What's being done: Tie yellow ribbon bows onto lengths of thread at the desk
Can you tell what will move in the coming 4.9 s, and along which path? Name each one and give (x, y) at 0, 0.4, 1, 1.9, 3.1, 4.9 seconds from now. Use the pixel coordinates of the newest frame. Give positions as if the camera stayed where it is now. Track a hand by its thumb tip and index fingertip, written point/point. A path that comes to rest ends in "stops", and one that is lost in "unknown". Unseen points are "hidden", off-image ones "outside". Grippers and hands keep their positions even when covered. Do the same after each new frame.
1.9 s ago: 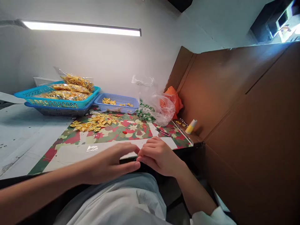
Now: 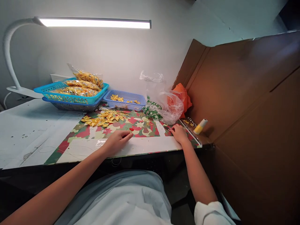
red thread snips: (171, 129) (171, 123) (148, 137) (148, 131) (166, 127) (166, 127)
length of thin yellow thread: (116, 161) (117, 162) (136, 136) (118, 160) (121, 119) (16, 50)
left hand: (134, 134)/(124, 140) (134, 134)/(124, 140) (134, 134)/(124, 140) (134, 134)/(125, 140) (122, 106)/(121, 122) outside/(29, 18)
right hand: (170, 130)/(171, 131) (175, 123)/(172, 124) (148, 138)/(148, 137) (148, 132)/(146, 132) (117, 131)/(119, 121) (164, 169)/(166, 173)

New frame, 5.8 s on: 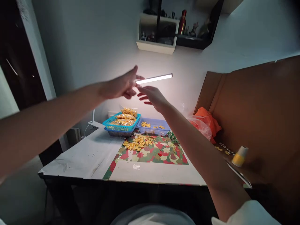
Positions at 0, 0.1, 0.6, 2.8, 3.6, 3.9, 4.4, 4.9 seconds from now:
length of thin yellow thread: (136, 84) (137, 89) (142, 95) hidden hidden (150, 92) (147, 109) (148, 111)
left hand: (137, 63)/(147, 81) (140, 71)/(148, 88) (143, 87)/(150, 91) unknown
right hand: (134, 83)/(136, 91) (139, 90)/(138, 96) (134, 110)/(141, 106) (235, 69)/(240, 65) unknown

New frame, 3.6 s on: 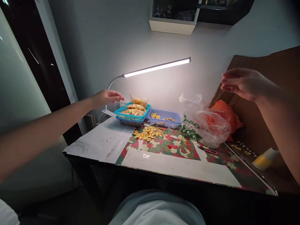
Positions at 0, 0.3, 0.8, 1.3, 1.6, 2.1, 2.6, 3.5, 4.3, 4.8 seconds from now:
length of thin yellow thread: hidden (164, 78) (160, 99) (161, 101) (159, 100) (155, 90) (95, 98) (77, 101) (225, 83) (228, 87)
left hand: (126, 99)/(125, 100) (163, 76)/(166, 82) (161, 104)/(164, 103) (163, 105)/(159, 106) (162, 104)/(158, 107) (135, 99)/(133, 101) (97, 91)/(91, 90) (80, 95)/(72, 95) (82, 104)/(69, 107) (90, 126)/(78, 131)

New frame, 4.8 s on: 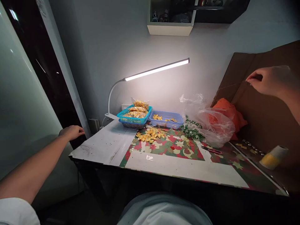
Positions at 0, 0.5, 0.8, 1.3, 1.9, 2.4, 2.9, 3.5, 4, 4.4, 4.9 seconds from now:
length of thin yellow thread: (227, 86) (223, 84) (198, 64) (178, 92) (168, 133) (171, 134) (169, 134) (171, 136) stops
left hand: (94, 130)/(83, 136) (111, 115)/(106, 116) (183, 73)/(181, 69) (176, 93)/(167, 99) (166, 127)/(164, 131) (168, 132)/(166, 135) (170, 133)/(168, 137) (171, 134)/(173, 133) (172, 137)/(167, 141) stops
right hand: (239, 79)/(244, 83) (226, 66)/(228, 69) (201, 60)/(199, 57) (181, 92)/(180, 86) (171, 147)/(173, 148) (173, 132)/(175, 135) (172, 135)/(172, 136) (170, 137)/(172, 139) (169, 138)/(171, 140) (176, 138)/(176, 134) (173, 140)/(174, 138)

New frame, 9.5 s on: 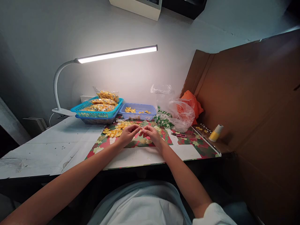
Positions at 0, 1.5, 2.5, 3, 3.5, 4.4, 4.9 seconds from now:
left hand: (142, 128)/(141, 131) (142, 131)/(140, 133) (137, 126)/(136, 129) (133, 126)/(132, 129) (141, 129)/(140, 132) (138, 129)/(138, 132) (137, 129)/(136, 133)

